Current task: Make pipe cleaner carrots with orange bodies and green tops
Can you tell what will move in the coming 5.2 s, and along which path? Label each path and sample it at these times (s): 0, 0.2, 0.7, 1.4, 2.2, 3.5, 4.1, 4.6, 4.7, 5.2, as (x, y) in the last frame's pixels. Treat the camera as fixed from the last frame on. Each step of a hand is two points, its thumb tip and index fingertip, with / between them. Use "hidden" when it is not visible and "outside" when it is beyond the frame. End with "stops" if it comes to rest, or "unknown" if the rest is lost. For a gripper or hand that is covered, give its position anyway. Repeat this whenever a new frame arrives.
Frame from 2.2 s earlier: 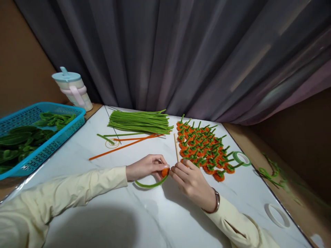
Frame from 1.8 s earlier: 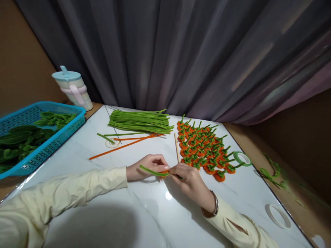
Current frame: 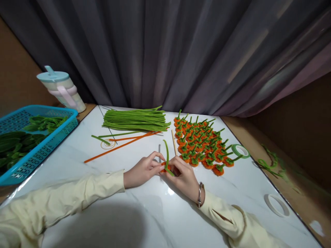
left hand: (167, 166)/(164, 162) (166, 164)/(164, 159) (166, 167)/(167, 162) (166, 171)/(163, 174) (165, 167)/(164, 166) (165, 167)/(159, 172) (165, 160)/(165, 168) (165, 163)/(160, 171) (166, 166)/(160, 173) (166, 167)/(160, 176)
right hand: (163, 169)/(167, 170) (163, 169)/(165, 166) (162, 171)/(165, 169) (169, 158)/(171, 184) (162, 177)/(169, 167) (162, 176)/(161, 174) (167, 166)/(169, 159) (162, 176)/(164, 165) (163, 175)/(164, 165) (167, 174)/(163, 167)

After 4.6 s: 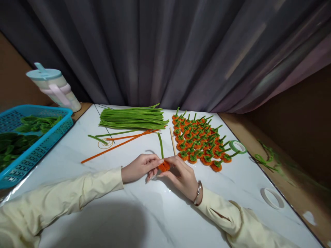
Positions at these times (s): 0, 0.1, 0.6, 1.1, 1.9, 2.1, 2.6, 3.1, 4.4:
left hand: (164, 161)/(158, 169) (165, 164)/(159, 171) (165, 165)/(158, 174) (161, 161)/(158, 171) (163, 167)/(157, 175) (162, 166)/(157, 175) (161, 164)/(156, 173) (162, 162)/(158, 172) (163, 159)/(163, 162)
right hand: (161, 174)/(162, 163) (162, 173)/(162, 163) (166, 172)/(162, 165) (165, 169)/(162, 160) (160, 179)/(162, 165) (161, 176)/(164, 167) (161, 177)/(161, 163) (163, 173)/(164, 166) (164, 169)/(164, 158)

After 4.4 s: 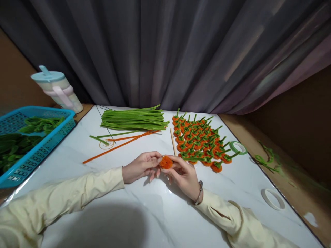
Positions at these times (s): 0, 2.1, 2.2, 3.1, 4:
orange pipe cleaner carrot with long green stem: (166, 163) (162, 165) (165, 161) (151, 146) (157, 154)
right hand: (165, 169)/(164, 158) (163, 167)/(166, 166) (169, 161)/(171, 163) (158, 149)/(147, 145) (159, 151)/(156, 154)

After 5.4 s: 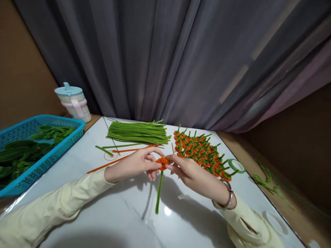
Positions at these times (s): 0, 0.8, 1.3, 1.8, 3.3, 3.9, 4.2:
orange pipe cleaner carrot with long green stem: (162, 163) (156, 163) (155, 165) (155, 166) (167, 186) (165, 183) (165, 183)
gray-purple curtain: (182, 68) (182, 68) (194, 33) hidden (189, 55) stops
left hand: (164, 164)/(166, 159) (156, 164)/(157, 162) (155, 165)/(156, 163) (155, 165)/(156, 162) (166, 186)/(165, 186) (165, 181)/(171, 180) (194, 163)/(192, 159)
right hand: (168, 165)/(164, 165) (205, 86)/(212, 89) (249, 93)/(254, 91) unknown

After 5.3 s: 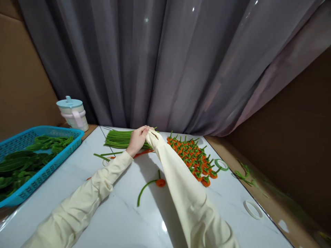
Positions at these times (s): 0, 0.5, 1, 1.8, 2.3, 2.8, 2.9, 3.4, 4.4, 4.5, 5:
orange pipe cleaner carrot with long green stem: (160, 183) (160, 183) (160, 183) (160, 183) (162, 181) (164, 184) (164, 184) (164, 187) (163, 189) stops
left hand: (149, 127)/(151, 134) (146, 128)/(148, 131) (139, 122)/(141, 125) (153, 139)/(152, 141) (162, 182)/(162, 182) (161, 185)/(163, 184) (161, 187)/(163, 184) (161, 189)/(163, 188) (163, 188)/(161, 189) stops

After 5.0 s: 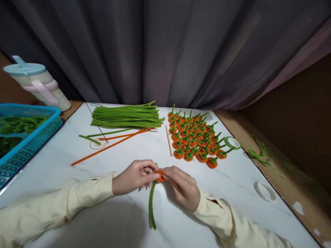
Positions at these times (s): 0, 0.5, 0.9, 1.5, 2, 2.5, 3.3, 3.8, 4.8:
orange pipe cleaner carrot with long green stem: (160, 176) (160, 169) (161, 174) (161, 169) (160, 172) (160, 172) (163, 164) (159, 169) (148, 157)
left hand: (161, 175)/(159, 176) (158, 166)/(159, 169) (159, 168)/(160, 173) (159, 165)/(159, 168) (161, 167)/(159, 170) (161, 167)/(159, 170) (156, 155)/(161, 159) (161, 166)/(158, 167) (147, 155)/(153, 154)
right hand: (169, 178)/(160, 173) (165, 178)/(162, 163) (165, 178)/(160, 168) (167, 177)/(162, 172) (164, 178)/(160, 174) (165, 176)/(160, 174) (166, 169)/(165, 167) (162, 170)/(165, 163) (177, 167)/(166, 163)

